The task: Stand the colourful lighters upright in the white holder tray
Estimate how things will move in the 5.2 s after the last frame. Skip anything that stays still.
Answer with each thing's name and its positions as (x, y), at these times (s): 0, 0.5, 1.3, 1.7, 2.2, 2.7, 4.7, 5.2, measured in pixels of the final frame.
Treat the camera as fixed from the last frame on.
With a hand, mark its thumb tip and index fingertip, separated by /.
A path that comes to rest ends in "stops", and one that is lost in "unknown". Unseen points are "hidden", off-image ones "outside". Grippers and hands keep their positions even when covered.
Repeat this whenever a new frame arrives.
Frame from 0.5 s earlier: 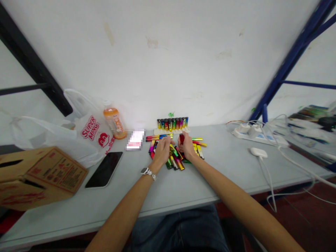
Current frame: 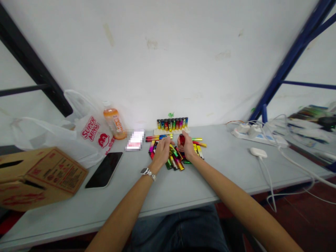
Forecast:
red and gold lighter: (182, 140) (182, 138) (174, 127) (171, 127) (172, 127) (173, 126) hidden hidden
right hand: (183, 130)/(180, 143) (184, 129)/(178, 141) (175, 125)/(175, 123) (173, 125)/(172, 123) (174, 124)/(173, 123) (183, 140)/(182, 139) unknown

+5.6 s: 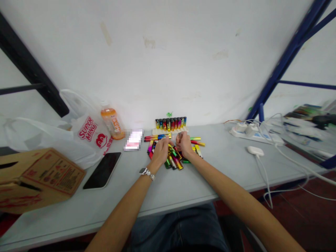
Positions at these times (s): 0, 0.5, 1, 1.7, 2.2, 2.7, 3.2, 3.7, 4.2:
metallic gradient lighter: (180, 138) (178, 133) (171, 127) (172, 126) (172, 127) hidden hidden hidden hidden
metallic gradient lighter: hidden hidden hidden hidden (183, 147) (176, 131) (176, 139) (177, 141) (178, 141)
right hand: (181, 130)/(179, 141) (177, 126)/(177, 132) (173, 125)/(171, 124) (175, 127)/(171, 122) (184, 150)/(184, 148) (174, 127)/(175, 128) (174, 131)/(177, 142) (177, 134)/(178, 141) (179, 130)/(178, 143)

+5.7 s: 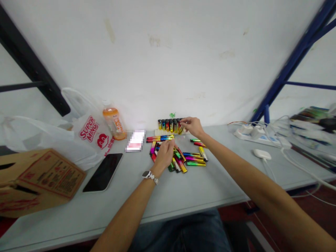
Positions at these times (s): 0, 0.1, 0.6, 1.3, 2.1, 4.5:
metallic gradient lighter: (181, 129) (180, 128) (179, 139) (180, 126) (180, 127) hidden
left hand: (173, 139)/(178, 149) (173, 139)/(177, 149) (178, 143)/(179, 141) (177, 145)/(176, 147) (178, 146)/(177, 148) (166, 136)/(173, 146)
right hand: (181, 124)/(180, 123) (181, 124)/(181, 123) (181, 135)/(182, 133) (182, 122)/(179, 121) (180, 124)/(178, 124) (177, 150)/(178, 154)

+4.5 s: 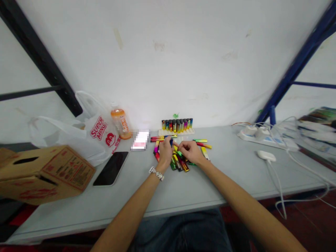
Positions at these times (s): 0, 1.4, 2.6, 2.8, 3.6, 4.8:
blue and gold lighter: (171, 142) (177, 144) (189, 125) (189, 125) (190, 125) hidden
right hand: (179, 149)/(181, 153) (178, 142)/(179, 139) (190, 123)/(187, 122) (190, 122)/(188, 121) (190, 120)/(187, 120) (176, 136)/(176, 139)

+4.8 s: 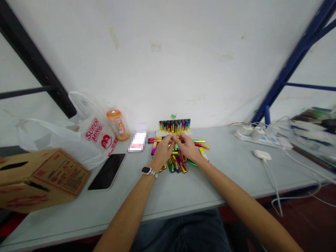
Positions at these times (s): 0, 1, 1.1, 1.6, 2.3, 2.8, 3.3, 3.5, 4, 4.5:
metallic gold lighter: (172, 142) (173, 145) (174, 146) (171, 144) (171, 144) (176, 145) (182, 143) (184, 137) (184, 127) (184, 128)
right hand: (174, 138)/(174, 140) (175, 144)/(181, 151) (174, 144)/(181, 151) (177, 144)/(180, 152) (176, 144)/(182, 152) (177, 141)/(180, 145) (180, 139)/(182, 140) (185, 133)/(187, 132) (185, 125)/(184, 123) (185, 125)/(183, 124)

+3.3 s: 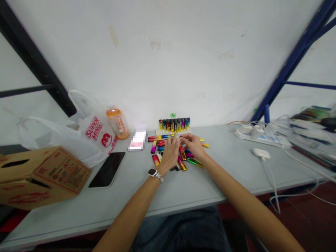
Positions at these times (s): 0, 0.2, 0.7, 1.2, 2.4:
metallic gold lighter: (182, 141) (183, 136) (184, 126) (184, 127) hidden
left hand: (177, 140)/(180, 136) (176, 141)/(176, 137) (176, 147)/(173, 149) (170, 148)/(169, 147) (169, 142)/(171, 139)
right hand: (179, 138)/(181, 139) (185, 132)/(187, 131) (184, 123)/(184, 122) (184, 124)/(182, 123) (173, 142)/(178, 144)

